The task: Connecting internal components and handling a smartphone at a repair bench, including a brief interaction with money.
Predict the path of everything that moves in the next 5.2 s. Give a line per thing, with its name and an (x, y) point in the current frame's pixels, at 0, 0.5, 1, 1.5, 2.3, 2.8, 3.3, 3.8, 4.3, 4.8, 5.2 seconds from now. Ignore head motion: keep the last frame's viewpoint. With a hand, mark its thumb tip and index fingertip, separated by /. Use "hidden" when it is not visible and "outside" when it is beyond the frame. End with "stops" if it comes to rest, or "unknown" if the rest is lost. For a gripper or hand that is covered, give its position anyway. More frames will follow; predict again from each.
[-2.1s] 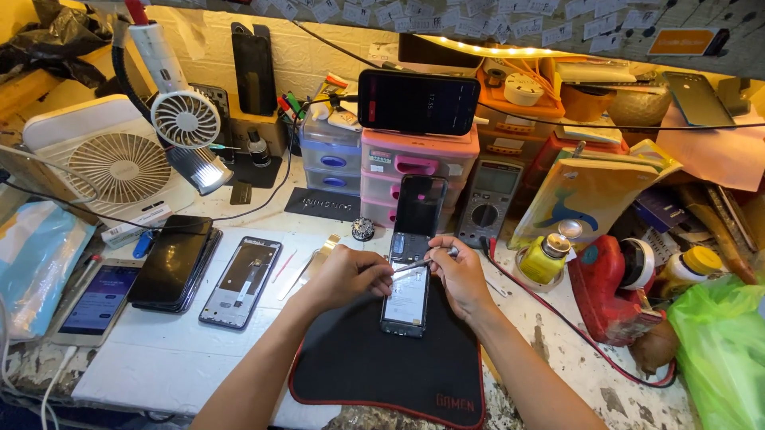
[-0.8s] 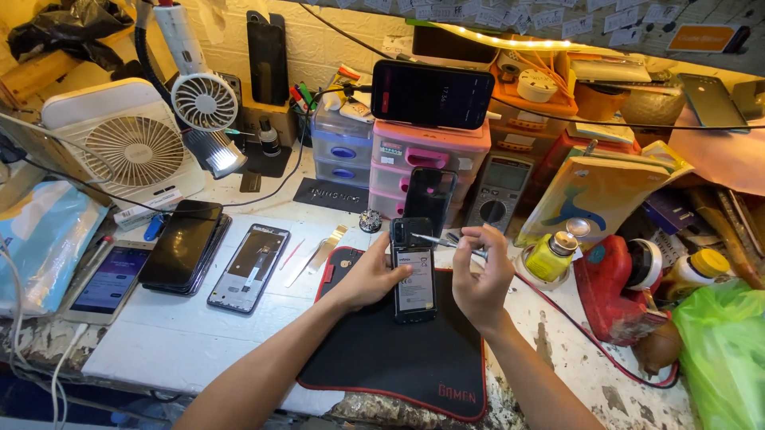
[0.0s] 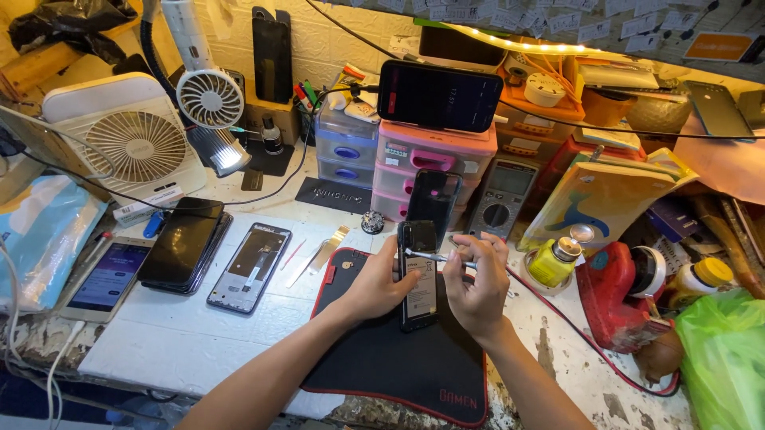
left hand: (419, 272)/(414, 236) (419, 272)/(411, 236) (421, 273)/(411, 238) (421, 268)/(411, 238) (409, 264)/(409, 221) (405, 258)/(412, 239) (407, 259)/(413, 242) (408, 256)/(413, 245) (408, 255)/(410, 253) (407, 260)/(410, 257) (362, 246)/(362, 244)
right hand: (453, 253)/(455, 241) (430, 258)/(448, 252) (430, 258)/(451, 253) (426, 265)/(441, 255) (452, 251)/(455, 242) (452, 253)/(456, 243) (455, 252)/(457, 240) (462, 252)/(466, 241) (468, 246)/(468, 237) (453, 242)/(452, 228) (453, 242)/(452, 222)

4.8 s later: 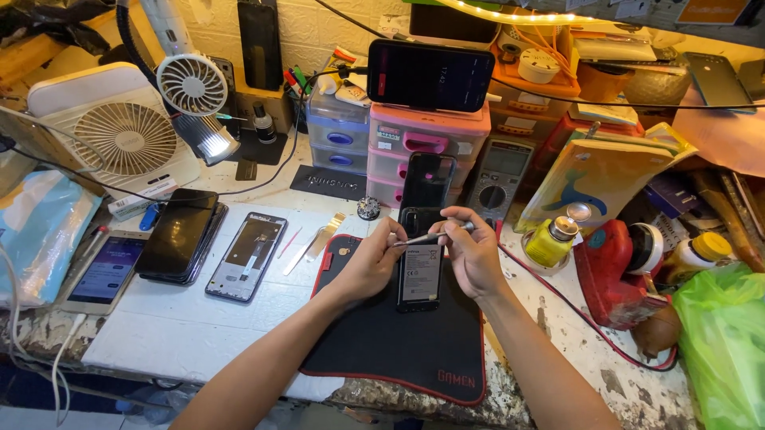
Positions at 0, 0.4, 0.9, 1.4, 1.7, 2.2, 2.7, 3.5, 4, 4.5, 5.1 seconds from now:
opened black smartphone with exposed battery: (420, 260) (419, 259) (419, 259) (418, 269) (417, 270) (416, 268) (417, 269) (427, 284) (424, 295) (422, 298) (421, 301)
silver precision screwdriver: (430, 235) (434, 234) (433, 236) (449, 230) (430, 245) (430, 243) (433, 242) (430, 240) (422, 244) stops
bunch of blue and pink banknotes: hidden hidden hidden hidden hidden hidden hidden (292, 220) (292, 220) (292, 220) (303, 244)
left hand: (401, 244)/(404, 241) (356, 232)/(356, 231) (363, 232)/(382, 224) (411, 258)/(419, 227) (413, 258)/(417, 232) (412, 257)/(415, 229) (412, 256)/(412, 226) (418, 260)/(408, 258) (418, 281)/(399, 271) (406, 279)/(397, 273) (311, 232)/(281, 218)
right hand: (446, 225)/(445, 210) (447, 225)/(445, 205) (446, 226)/(444, 206) (468, 223)/(469, 207) (441, 241)/(440, 223) (443, 238)/(444, 220) (438, 239)/(444, 225) (433, 234)/(442, 228) (417, 245)/(416, 236) stops

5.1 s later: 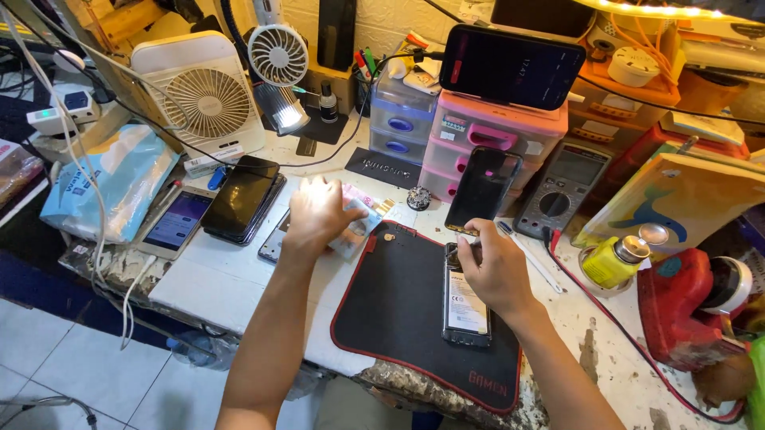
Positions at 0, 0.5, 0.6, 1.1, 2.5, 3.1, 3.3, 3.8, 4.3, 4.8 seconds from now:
silver precision screwdriver: (467, 239) (467, 239) (469, 238) (422, 274) (408, 270) stops
bunch of blue and pink banknotes: (356, 222) (360, 209) (361, 208) (368, 186) (395, 194) (396, 195) (396, 195) (387, 181) (414, 191) (416, 211)
left hand: (361, 213)/(335, 195) (355, 231)/(337, 199) (350, 225)/(338, 200) (367, 190)/(366, 183) (385, 197)/(404, 182) (383, 196)/(400, 184) (384, 199)/(392, 189) (388, 186)/(393, 182) (413, 206)/(417, 189) (424, 224)/(429, 209)
right hand: (464, 242)/(466, 230) (464, 243)/(463, 229) (467, 244)/(464, 229) (430, 278)/(426, 270) (424, 178)/(411, 189) (411, 201)/(413, 178) (413, 200)/(417, 181) (425, 186)/(438, 171) (422, 186)/(422, 177) (446, 176)/(440, 175)

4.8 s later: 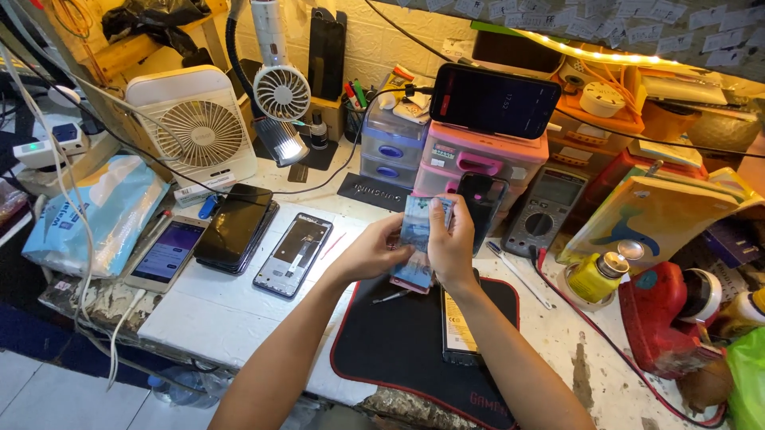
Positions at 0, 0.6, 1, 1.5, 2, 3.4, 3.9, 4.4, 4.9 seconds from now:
bunch of blue and pink banknotes: (417, 240) (396, 219) (384, 233) (355, 220) (356, 217) (351, 217) (350, 217) (367, 204) (380, 172)
left hand: (418, 249)/(423, 234) (396, 218)/(403, 220) (382, 199)/(399, 188) (333, 183)/(357, 182) (331, 181)/(361, 179) (337, 189)/(354, 182) (344, 187)/(359, 183) (345, 181)/(370, 178) (345, 185)/(360, 176)
right hand: (437, 202)/(430, 201) (399, 217)/(413, 207) (382, 230)/(390, 244) (374, 243)/(369, 246) (383, 246)/(377, 234) (387, 168)/(391, 154) (362, 207)/(365, 189) (375, 200)/(366, 182) (398, 166)/(394, 165)

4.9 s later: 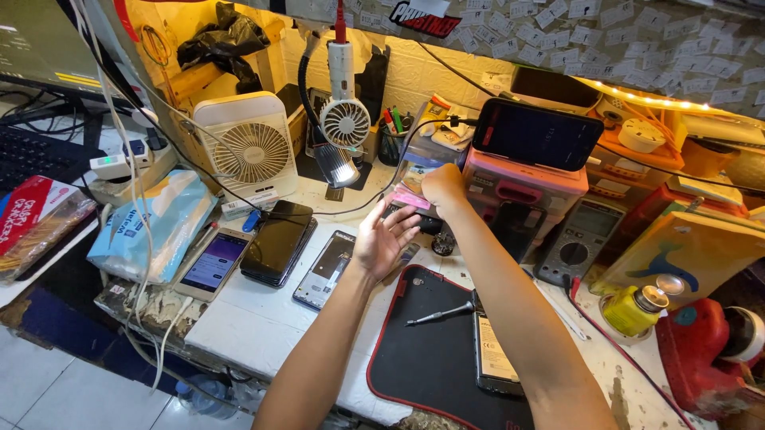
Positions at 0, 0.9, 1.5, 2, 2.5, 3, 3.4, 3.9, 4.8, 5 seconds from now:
opened black smartphone with exposed battery: (493, 348) (493, 348) (493, 348) (493, 348) (493, 348) (493, 348) (493, 348) (493, 348) (556, 322) (547, 321)
silver precision screwdriver: (441, 314) (441, 314) (441, 314) (441, 314) (441, 314) (441, 314) (441, 314) (441, 314) (473, 279) (467, 260)
small translucent blue drawer: (417, 177) (417, 177) (418, 192) (413, 192) (422, 181) (411, 192) (423, 173) stops
left hand: (384, 202)/(396, 194) (380, 199)/(399, 199) (377, 204)/(390, 204) (381, 204)/(391, 204) (385, 205)/(393, 205) (386, 205)/(392, 206) (388, 206)/(393, 206) (414, 225)/(419, 227) (444, 287)/(433, 290) (442, 269)/(439, 276)
right hand: (431, 186)/(427, 184) (409, 204)/(407, 183) (425, 198)/(426, 188) (418, 192)/(411, 199) (396, 202)/(405, 198) (416, 184)/(417, 190) (414, 200)/(419, 191) (450, 233)/(451, 238) (480, 341)/(513, 301) (483, 345)/(506, 300)

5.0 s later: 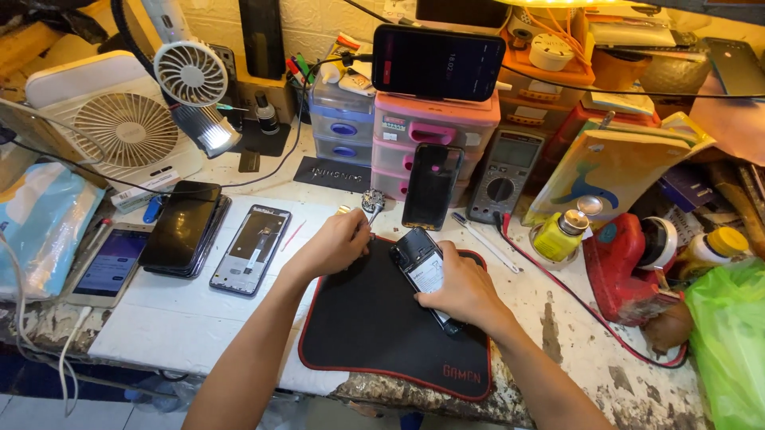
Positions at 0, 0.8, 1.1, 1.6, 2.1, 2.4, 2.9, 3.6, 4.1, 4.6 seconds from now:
opened black smartphone with exposed battery: (426, 276) (407, 260) (414, 278) (401, 249) (387, 227) (386, 225) (368, 221) (396, 253) (402, 257) (404, 258)
silver precision screwdriver: (372, 219) (455, 223) (454, 229) (452, 239) (466, 228) (461, 271) (454, 263) (483, 237) (478, 240) (472, 244)
left hand: (367, 230)/(366, 238) (410, 238)/(417, 247) (419, 261)/(421, 274) (400, 227)/(408, 235) (380, 213)/(394, 212) (375, 212)/(388, 202) (370, 213)/(382, 198) (410, 238)/(421, 231) (415, 243)/(427, 236) (415, 246)/(428, 238)
right hand: (416, 299)/(437, 250) (454, 232)/(453, 208) (483, 224)/(428, 229) (494, 218)/(471, 227) (459, 236)/(465, 235) (460, 238)/(459, 247) (447, 257)/(452, 250) (472, 240)/(500, 243) (462, 237)/(488, 239) (457, 241)/(481, 242)

